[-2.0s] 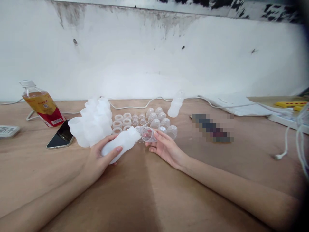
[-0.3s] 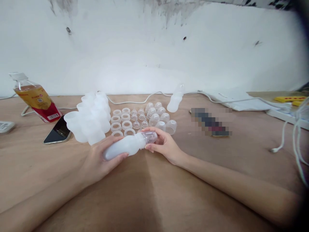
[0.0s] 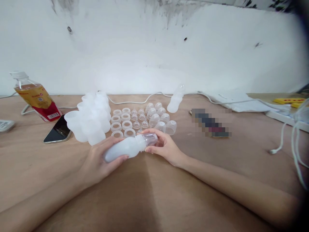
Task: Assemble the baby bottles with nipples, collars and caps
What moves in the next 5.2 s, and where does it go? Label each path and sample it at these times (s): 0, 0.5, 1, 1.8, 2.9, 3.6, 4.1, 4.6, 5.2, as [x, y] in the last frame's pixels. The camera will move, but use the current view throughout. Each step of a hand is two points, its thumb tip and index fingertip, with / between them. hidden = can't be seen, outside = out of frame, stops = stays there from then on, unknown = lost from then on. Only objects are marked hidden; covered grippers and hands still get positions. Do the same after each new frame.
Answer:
frosted baby bottle with nipple: [125, 148] [126, 148] [187, 104] [181, 108] stops
clear dome cap: [150, 140] [152, 139] [203, 88] [192, 96] stops
translucent collar ring: hidden [130, 134] [130, 134] [130, 134] [130, 134] [130, 134] [133, 150] [127, 144] [123, 138]
clear silicone nipple: hidden hidden [140, 134] [140, 134] [140, 134] [140, 134] [140, 134] [138, 140] [138, 143]
left hand: [127, 154]/[127, 141] [127, 155]/[127, 142] [130, 155]/[132, 145] [130, 153]/[132, 146] unknown
right hand: [145, 151]/[143, 134] [145, 153]/[142, 133] [190, 94]/[197, 83] [183, 101]/[192, 93] [143, 170]/[133, 148] [143, 167]/[134, 148] [141, 136]/[139, 124] [140, 140]/[136, 139] [140, 146]/[136, 139]

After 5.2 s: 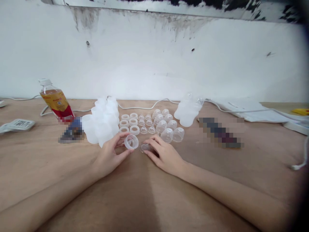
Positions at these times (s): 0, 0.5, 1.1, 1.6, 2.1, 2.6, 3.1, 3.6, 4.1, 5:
translucent collar ring: [131, 142] [131, 142] [135, 145] [140, 144] [143, 146] [140, 150] [140, 149] [139, 149] [139, 147] [141, 147]
clear silicone nipple: [145, 148] [150, 139] [149, 139] [141, 142] [143, 146] [140, 151] stops
left hand: [133, 149]/[132, 135] [133, 150]/[131, 136] [136, 152]/[136, 139] [141, 151]/[140, 139] [143, 154]/[144, 139] [138, 149]/[138, 149] [138, 151]/[138, 148] [136, 152]/[137, 148] [137, 151]/[137, 147] [138, 148]/[138, 144]
right hand: [147, 151]/[143, 144] [151, 142]/[148, 136] [151, 143]/[145, 133] [149, 153]/[140, 139] [145, 143]/[143, 144] [144, 150]/[142, 148] [144, 152]/[139, 148] [144, 152]/[137, 147] [144, 151]/[137, 145] [144, 148]/[139, 144]

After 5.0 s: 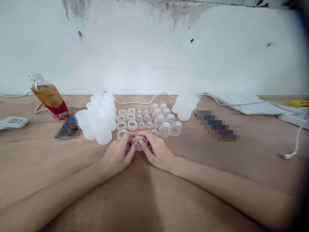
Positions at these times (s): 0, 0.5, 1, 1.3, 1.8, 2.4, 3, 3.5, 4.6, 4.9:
translucent collar ring: [139, 141] [139, 143] [140, 142] [139, 142] [139, 142] [140, 141] [140, 139] [139, 140] [142, 134] [150, 131]
clear silicone nipple: [139, 144] [140, 146] [140, 145] [139, 145] [139, 144] [140, 144] [140, 143] [139, 143] [149, 132] [156, 129]
frosted baby bottle body: [101, 130] [101, 130] [101, 130] [101, 130] [101, 130] [101, 130] [101, 130] [101, 130] [106, 133] [131, 143]
left hand: [135, 143]/[136, 139] [136, 142]/[137, 140] [137, 141]/[137, 138] [136, 141]/[136, 139] [137, 142]/[136, 139] [137, 141]/[137, 138] [137, 141]/[137, 137] [135, 140]/[136, 138] [113, 139]/[105, 117] [136, 150]/[134, 135]
right hand: [141, 142]/[136, 139] [143, 141]/[138, 140] [142, 141]/[137, 139] [141, 140]/[137, 138] [143, 141]/[136, 138] [143, 141]/[137, 138] [143, 140]/[138, 137] [142, 141]/[137, 135] [143, 138]/[147, 131] [151, 133]/[154, 127]

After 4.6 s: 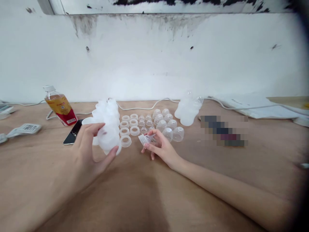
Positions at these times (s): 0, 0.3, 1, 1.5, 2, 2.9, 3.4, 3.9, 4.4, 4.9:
translucent collar ring: [144, 140] [151, 137] [151, 136] [148, 140] [148, 145] [149, 147] [147, 144] [149, 148] stops
clear silicone nipple: [151, 139] [157, 136] [156, 136] [155, 139] [155, 144] [156, 145] [154, 142] [155, 148] stops
frosted baby bottle body: [109, 139] [133, 149] [126, 141] [131, 145] [131, 149] [132, 150] [131, 147] [133, 150] stops
left hand: [116, 145]/[108, 124] [137, 156]/[135, 141] [131, 147]/[128, 139] [133, 151]/[130, 140] [132, 155]/[132, 143] [133, 156]/[133, 141] [133, 154]/[133, 141] [134, 157]/[134, 141] [131, 157]/[135, 142] [130, 156]/[133, 141]
right hand: [145, 144]/[148, 137] [152, 139]/[155, 133] [154, 138]/[155, 128] [148, 147]/[147, 132] [149, 153]/[145, 138] [147, 145]/[147, 146] [148, 149]/[143, 140] [148, 158]/[143, 142] [145, 147]/[147, 149] [154, 133]/[157, 141]

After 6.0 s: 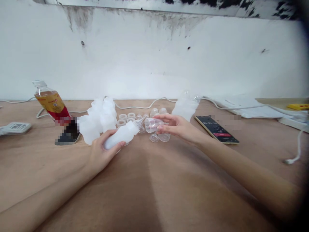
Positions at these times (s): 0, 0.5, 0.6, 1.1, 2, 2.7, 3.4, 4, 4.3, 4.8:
translucent collar ring: [134, 128] [134, 129] [135, 130] [144, 135] [159, 128] [206, 110] [202, 111] stops
clear silicone nipple: [140, 123] [140, 124] [142, 126] [151, 133] [167, 124] [211, 105] [206, 105] stops
frosted baby bottle body: [120, 137] [120, 137] [121, 138] [127, 142] [140, 141] [199, 121] [194, 122] stops
clear dome cap: [153, 125] [153, 125] [153, 125] [152, 134] [168, 123] [212, 105] [207, 105] stops
left hand: [123, 140]/[120, 135] [123, 141]/[121, 135] [124, 142]/[121, 136] [128, 148]/[126, 139] [134, 157]/[131, 135] [132, 151]/[133, 137] [130, 152]/[134, 142] [130, 163]/[138, 153] [131, 173]/[138, 149] [128, 162]/[136, 149]
right hand: [158, 127]/[152, 118] [159, 127]/[152, 117] [158, 128]/[152, 118] [152, 141]/[146, 128] [167, 132]/[159, 112] [201, 108]/[210, 111] [190, 105]/[197, 90] [143, 167]/[134, 150] [143, 165]/[137, 146] [149, 149]/[144, 135]

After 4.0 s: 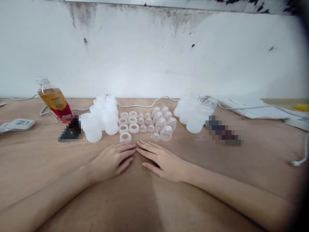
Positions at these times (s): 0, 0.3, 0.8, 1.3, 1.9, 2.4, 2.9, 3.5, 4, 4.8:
translucent collar ring: [125, 138] [125, 138] [125, 138] [132, 144] [132, 132] [134, 135] [135, 136] [135, 136] [137, 137] [138, 139]
clear silicone nipple: [155, 136] [155, 136] [155, 136] [154, 136] [148, 145] [150, 135] [151, 130] [137, 134] [138, 136] [138, 141]
left hand: [132, 161]/[140, 151] [132, 170]/[140, 147] [129, 159]/[137, 147] [132, 153]/[136, 139] [134, 139]/[131, 128] [135, 141]/[133, 131] [137, 143]/[134, 133] [137, 142]/[135, 132] [137, 143]/[136, 133] [136, 139]/[137, 139]
right hand: [144, 165]/[136, 149] [144, 163]/[139, 145] [151, 147]/[146, 133] [155, 135]/[154, 135] [148, 148]/[147, 143] [152, 139]/[148, 132] [150, 134]/[149, 126] [144, 143]/[130, 134] [140, 135]/[138, 130] [140, 142]/[136, 137]

